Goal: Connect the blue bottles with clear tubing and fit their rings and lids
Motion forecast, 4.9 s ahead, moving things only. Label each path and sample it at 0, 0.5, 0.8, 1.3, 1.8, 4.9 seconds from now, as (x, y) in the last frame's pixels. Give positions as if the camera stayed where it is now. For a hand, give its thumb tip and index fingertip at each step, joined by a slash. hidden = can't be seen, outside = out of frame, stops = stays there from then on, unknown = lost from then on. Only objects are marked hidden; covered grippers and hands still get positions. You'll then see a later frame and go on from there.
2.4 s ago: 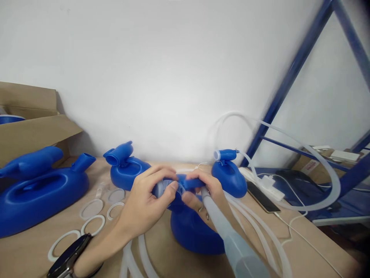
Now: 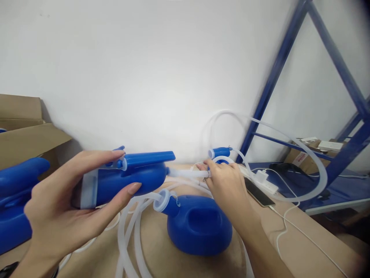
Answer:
small blue bottle cup with hook handle: (124, 181) (128, 176) (132, 180) (124, 176) (131, 185) hidden
long clear corrugated tube: (194, 174) (190, 180) (194, 177) (197, 179) (193, 180) (222, 186)
small metal hose clamp: (207, 174) (205, 176) (204, 177) (203, 167) (200, 169) hidden
left hand: (134, 177)/(121, 152) (131, 171)/(120, 149) (132, 174)/(122, 151) (118, 169)/(107, 145) (129, 177)/(120, 153) unknown
right hand: (206, 167)/(205, 169) (208, 179)/(199, 178) (201, 173)/(201, 174) (193, 167)/(201, 177) (193, 166)/(199, 176) (207, 185)/(205, 179)

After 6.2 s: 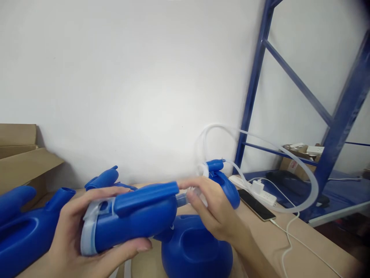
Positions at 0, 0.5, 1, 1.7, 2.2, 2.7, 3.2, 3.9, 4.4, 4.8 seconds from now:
small blue bottle cup with hook handle: (132, 219) (133, 217) (137, 211) (137, 204) (140, 208) (141, 197) (147, 200) (109, 183) (186, 241) (198, 227)
large blue bottle with handle: (197, 249) (197, 249) (197, 249) (197, 249) (197, 249) (197, 249) (197, 249) (197, 249) (199, 264) outside
long clear corrugated tube: (199, 195) (189, 201) (197, 198) (191, 192) (189, 189) (184, 194) (185, 189) (176, 161) (236, 220) (236, 193)
small metal hose clamp: (190, 193) hidden hidden hidden hidden (174, 196) (163, 184) (148, 170) hidden hidden
left hand: (141, 223)/(109, 193) (142, 226)/(114, 192) (149, 216)/(118, 186) (143, 205)/(116, 180) (148, 212)/(121, 184) (148, 194)/(127, 178) (152, 202)/(131, 181) (110, 183)/(89, 161) (172, 241)/(176, 254) (200, 246)/(206, 233)
right hand: (184, 194)/(176, 189) (190, 193)/(175, 190) (185, 191)/(175, 191) (180, 186)/(174, 185) (180, 184)/(174, 181) (175, 187)/(169, 185) (175, 183)/(169, 180) (191, 204)/(185, 173) (205, 233)/(200, 216) (205, 240)/(199, 217)

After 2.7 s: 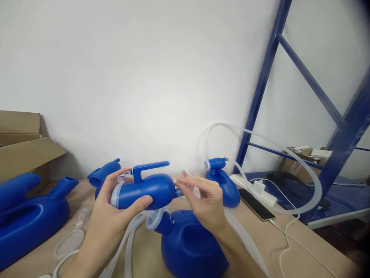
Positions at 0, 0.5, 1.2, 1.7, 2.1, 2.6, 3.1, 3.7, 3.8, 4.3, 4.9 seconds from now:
small blue bottle cup with hook handle: (145, 190) (150, 193) (112, 175) (188, 232) (197, 217) (197, 172) (163, 120) (151, 160) (151, 161) (169, 159) (166, 158)
large blue bottle with handle: (194, 245) (194, 245) (194, 245) (199, 257) (203, 270) (212, 213) (166, 144) (159, 172) (159, 172) (171, 174) (171, 174)
long clear corrugated tube: (194, 189) (193, 184) (183, 156) (248, 215) (242, 190) (246, 142) (228, 111) (196, 164) (197, 165) (208, 169) (202, 168)
small metal hose clamp: (177, 191) (167, 179) (152, 164) hidden hidden hidden hidden hidden hidden hidden hidden
long clear tube with strapped cap: hidden hidden hidden hidden hidden hidden (153, 201) (153, 201) (153, 201) (154, 205) (150, 236)
left hand: (152, 187)/(130, 170) (155, 195)/(134, 174) (115, 174)/(93, 151) (173, 235)/(177, 247) (200, 241)/(206, 228) (158, 226)/(179, 217) (124, 190)/(135, 178) (151, 232)/(157, 214) (149, 232)/(158, 214) (141, 266)/(160, 222) (134, 214)/(141, 198)
right hand: (178, 183)/(173, 180) (179, 178)/(172, 175) (193, 200)/(189, 169) (205, 229)/(200, 212) (204, 235)/(200, 213) (223, 190)/(227, 181) (182, 134)/(190, 131) (165, 163)/(167, 160) (165, 164)/(167, 160) (177, 166)/(179, 162) (183, 195)/(182, 185)

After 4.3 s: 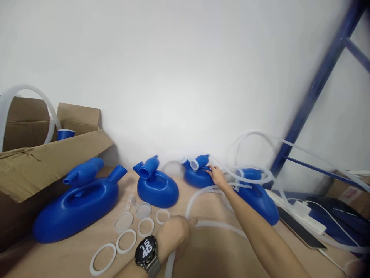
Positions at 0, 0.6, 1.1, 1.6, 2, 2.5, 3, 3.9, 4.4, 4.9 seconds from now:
large blue bottle with attached cup: (158, 189) (158, 189) (160, 190) (158, 189) (178, 200) (185, 203) (181, 200) (184, 200) (182, 199) (218, 192)
white plastic ring: (163, 216) (163, 216) (159, 221) (163, 198) (173, 188) (176, 176) (160, 178) (168, 177) (164, 177) (182, 172)
long clear tube with strapped cap: (190, 205) (180, 251) stops
left hand: (181, 260)/(193, 222) (179, 210)/(180, 196) (153, 180)/(147, 176) (153, 175)/(147, 165) (168, 182)/(162, 170) (175, 180)/(182, 170) (166, 185)/(162, 172) (169, 180)/(171, 166) (170, 177)/(168, 167) (191, 172)/(186, 153)
right hand: (205, 170)/(207, 166) (215, 200)/(212, 190) (156, 236)/(160, 230) (168, 192)/(168, 196) (177, 182)/(177, 187) (181, 170)/(179, 176) (170, 170)/(168, 162) (172, 167)/(169, 162) (171, 174)/(173, 161) (199, 175)/(197, 160)

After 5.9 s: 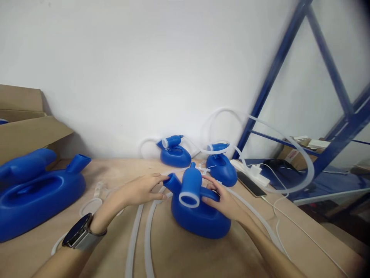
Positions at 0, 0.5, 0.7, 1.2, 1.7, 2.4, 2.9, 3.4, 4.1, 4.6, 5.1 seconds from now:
large blue bottle with attached cup: (200, 212) (198, 210) (198, 211) (200, 210) (199, 210) (199, 210) (201, 212) (200, 214) (204, 207) stops
white plastic ring: (189, 200) (199, 202) stops
white plastic ring: (116, 208) (117, 208) (119, 208) (157, 179) (164, 191) (166, 196) (171, 182) stops
long clear tube with strapped cap: (136, 224) (136, 224) (136, 224) (136, 224) (136, 224) (136, 224) (136, 224) (142, 221) (103, 175) (124, 168) (123, 167)
left hand: (167, 193)/(172, 177) (111, 219)/(125, 205) (116, 214)/(129, 206) (155, 183)/(150, 181) (166, 199)/(174, 184) (179, 192)/(182, 169) (169, 163)/(171, 169) (178, 173)/(176, 170) (139, 150)/(135, 152) (138, 166)/(135, 168) (127, 166)/(126, 168)
right hand: (202, 196)/(200, 175) (198, 194)/(194, 186) (197, 193)/(192, 188) (197, 193)/(192, 188) (198, 194)/(193, 188) (197, 197)/(195, 194) (197, 198)/(193, 192) (198, 198)/(190, 175) (199, 190)/(193, 181) stops

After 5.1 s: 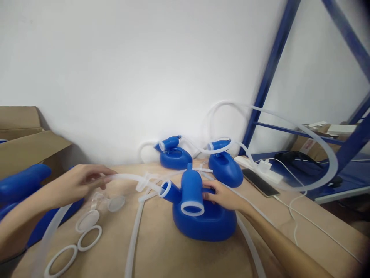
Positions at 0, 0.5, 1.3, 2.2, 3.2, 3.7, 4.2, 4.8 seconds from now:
long clear tube with strapped cap: (110, 178) (155, 183) (163, 187) (162, 194) (166, 191) (159, 190) (137, 192) (137, 193)
left hand: (113, 177)/(115, 178) (166, 195)/(168, 180) (170, 206)/(174, 176) (170, 211)/(173, 188) (174, 198)/(172, 186) (172, 197)/(182, 187) (171, 192)/(185, 184) (185, 200)/(184, 194)

